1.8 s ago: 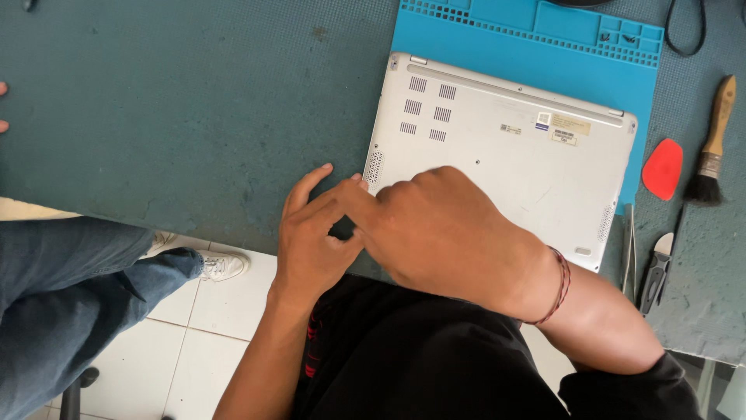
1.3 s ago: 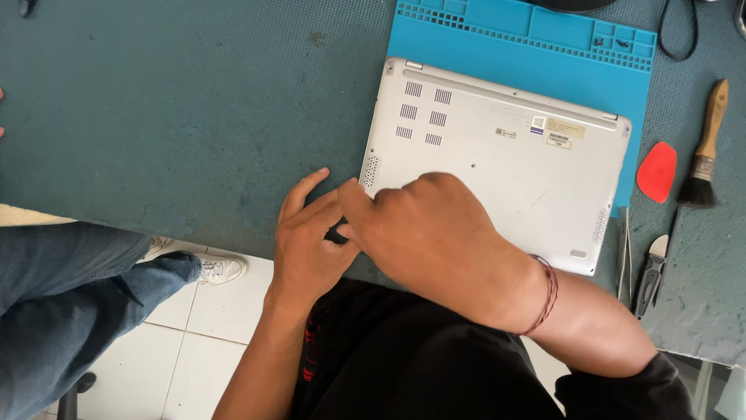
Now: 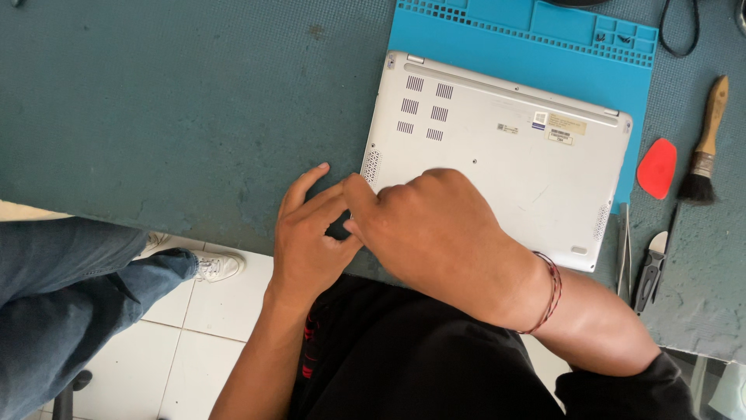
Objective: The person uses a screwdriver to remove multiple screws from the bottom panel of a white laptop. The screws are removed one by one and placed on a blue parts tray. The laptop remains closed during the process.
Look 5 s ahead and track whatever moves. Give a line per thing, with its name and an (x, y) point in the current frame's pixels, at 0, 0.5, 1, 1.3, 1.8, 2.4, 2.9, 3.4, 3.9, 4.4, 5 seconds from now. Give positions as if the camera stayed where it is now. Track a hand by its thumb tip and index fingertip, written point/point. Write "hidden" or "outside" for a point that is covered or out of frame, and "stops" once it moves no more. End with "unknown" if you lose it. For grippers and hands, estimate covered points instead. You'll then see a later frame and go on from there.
black and red precision screwdriver: hidden hidden hidden hidden (549, 212) (691, 71) (672, 50) (676, 117) (560, 248) (547, 255) (562, 262)
left hand: (368, 213)/(363, 197) (363, 203)/(367, 189) (360, 216)/(365, 185) (366, 209)/(367, 189) (397, 225)/(375, 214) (567, 218)/(549, 206) (558, 221)/(542, 214) (580, 211)/(575, 193) (559, 240)/(555, 225) (545, 244)/(541, 228) (534, 238)/(532, 235)
right hand: (356, 216)/(385, 211) (391, 221)/(362, 187) (369, 225)/(369, 197) (367, 216)/(380, 196) (566, 221)/(561, 211) (698, 93)/(709, 83) (672, 58)/(677, 59) (680, 135)/(692, 133) (570, 262)/(583, 261) (557, 267)/(559, 264) (556, 271)/(559, 262)

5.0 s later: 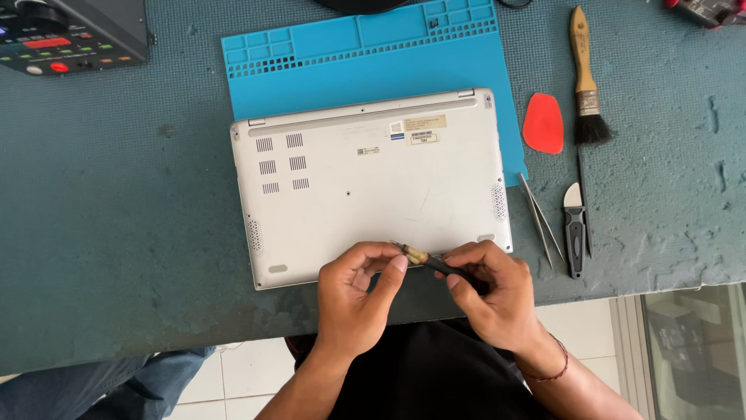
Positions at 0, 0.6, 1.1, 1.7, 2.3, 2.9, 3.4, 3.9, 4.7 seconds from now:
black and red precision screwdriver: (445, 268) (501, 275) (530, 278) (536, 255) (560, 234) (561, 165) (540, 172) (537, 172) (532, 173)
left hand: (400, 260)/(403, 255) (433, 269)/(428, 263) (462, 276)/(463, 277) (478, 257)/(480, 263) (497, 243)/(493, 237) (520, 230)/(503, 184) stops
right hand: (452, 275)/(452, 264) (519, 275)/(513, 268) (547, 263)/(541, 290) (544, 223)/(559, 265) (560, 239)/(579, 231) (560, 163)/(576, 159) (522, 167)/(573, 177) (548, 182)/(551, 163) (529, 178)/(573, 193)

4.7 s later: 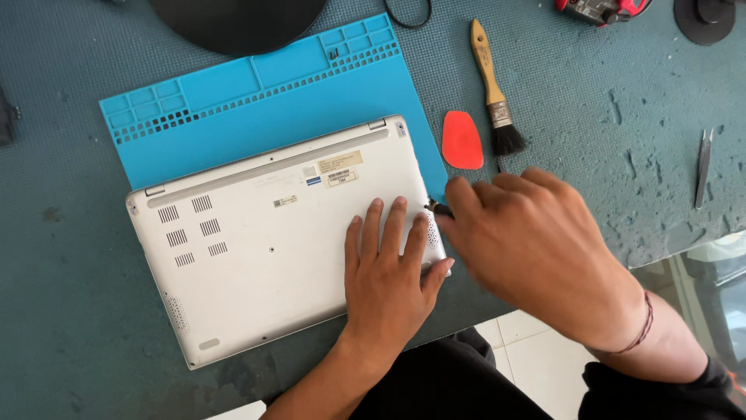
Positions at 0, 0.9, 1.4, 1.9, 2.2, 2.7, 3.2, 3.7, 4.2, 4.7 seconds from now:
black and red precision screwdriver: (443, 210) (448, 205) (444, 206) (440, 208) (444, 209) (443, 212) (457, 250) (405, 306) (403, 308) (395, 317)
left hand: (450, 255)/(423, 216) (449, 256)/(421, 216) (448, 256)/(421, 216) (448, 256)/(420, 216) (448, 256)/(422, 216) (448, 257)/(421, 217) (418, 288)/(384, 231) (358, 328)/(362, 318) (329, 328)/(327, 323) (324, 341)/(318, 340)
right hand: (442, 215)/(484, 227) (454, 218)/(460, 187) (440, 214)/(483, 209) (454, 224)/(470, 213) (446, 219)/(476, 205) (441, 221)/(478, 213) (459, 264)/(457, 244) (418, 304)/(415, 291) (425, 297)/(421, 295) (416, 304)/(414, 300)

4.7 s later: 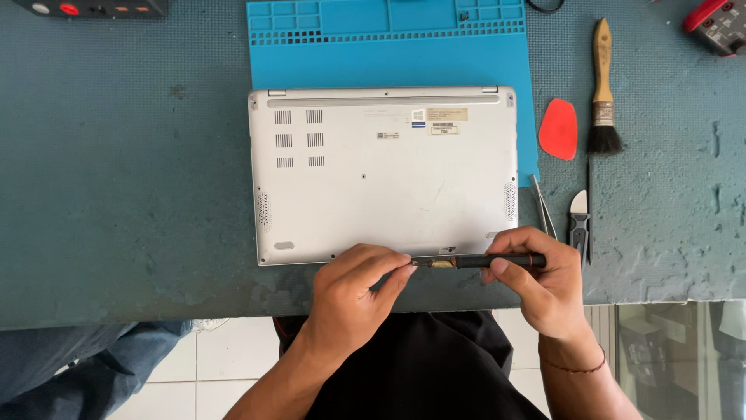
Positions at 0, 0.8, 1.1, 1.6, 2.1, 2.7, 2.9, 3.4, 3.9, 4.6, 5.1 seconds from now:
black and red precision screwdriver: (478, 261) (401, 246) (306, 199) (238, 174) (205, 178) (207, 177) (207, 177) (208, 176) (215, 182) (223, 190) (218, 193)
left hand: (410, 263)/(405, 259) (343, 254)/(342, 265) (287, 218)/(279, 213) (233, 197)/(241, 184) (231, 193)/(241, 185) (233, 199)/(241, 207) (232, 201)/(242, 195) (228, 194)/(240, 193) (230, 201)/(240, 198) (227, 197)/(241, 190) (227, 197)/(240, 188)
right hand: (495, 259)/(491, 256) (400, 254)/(400, 234) (284, 212)/(293, 179) (204, 182)/(203, 171) (195, 182)/(205, 172) (235, 170)/(208, 190) (201, 172)/(213, 187) (194, 186)/(220, 167) (189, 194)/(218, 173) (230, 193)/(245, 171) (248, 183)/(242, 181)

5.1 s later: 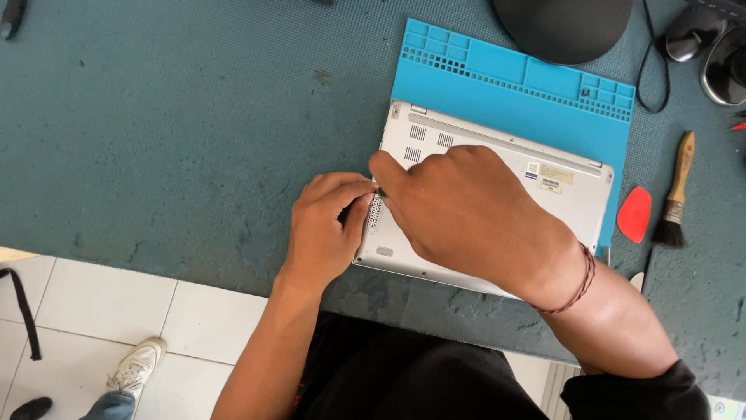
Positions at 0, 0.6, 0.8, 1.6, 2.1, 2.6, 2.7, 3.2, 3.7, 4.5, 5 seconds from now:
black and red precision screwdriver: (381, 191) (384, 191) (380, 191) (378, 195) (378, 196) (378, 196) (381, 193) (382, 191) (383, 190) (383, 189) (403, 197)
left hand: (365, 193)/(377, 188) (364, 196)/(375, 186) (365, 200)/(374, 186) (366, 200)/(374, 189) (366, 200)/(375, 189) (366, 200)/(375, 187) (366, 199)/(375, 189) (364, 201)/(375, 190) (366, 200)/(376, 187) (370, 201)/(377, 189) (380, 216)/(384, 195)
right hand: (414, 191)/(411, 188) (388, 200)/(411, 181) (394, 191)/(402, 184) (389, 187)/(408, 188) (437, 191)/(406, 191) (434, 192)/(404, 186) (436, 188)/(411, 186) (433, 195)/(400, 194) (432, 185)/(416, 180) (413, 188)/(413, 183) (411, 202)/(425, 193)

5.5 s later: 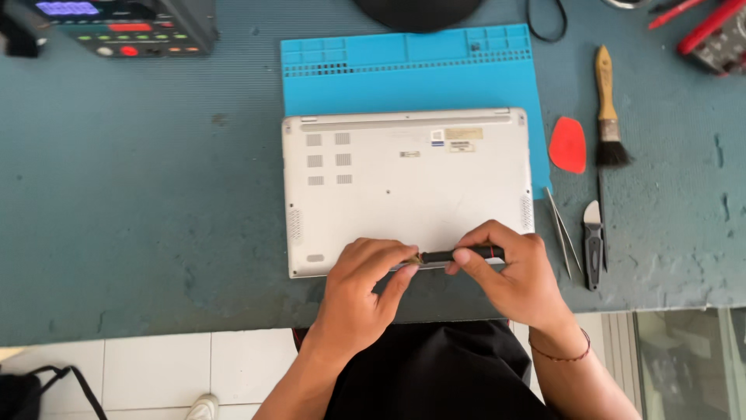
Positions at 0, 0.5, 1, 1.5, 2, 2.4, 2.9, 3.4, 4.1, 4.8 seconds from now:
black and red precision screwdriver: (449, 255) (474, 270) (471, 273) (491, 275) (489, 271) (485, 272) (497, 266) (495, 271) (489, 268) (436, 185)
left hand: (414, 266)/(417, 254) (439, 266)/(443, 270) (424, 260)/(425, 261) (452, 268)/(455, 263) (448, 267)/(446, 251) (448, 264)/(448, 262) (431, 250)/(423, 256) (434, 259)/(429, 262) (423, 269)/(422, 271) (407, 225)/(381, 196)
right hand: (454, 253)/(460, 253) (479, 273)/(483, 269) (481, 275)/(478, 274) (497, 275)/(495, 272) (499, 273)/(496, 270) (492, 272)/(488, 271) (517, 265)/(512, 262) (509, 268)/(509, 265) (500, 269)/(508, 261) (434, 185)/(443, 172)

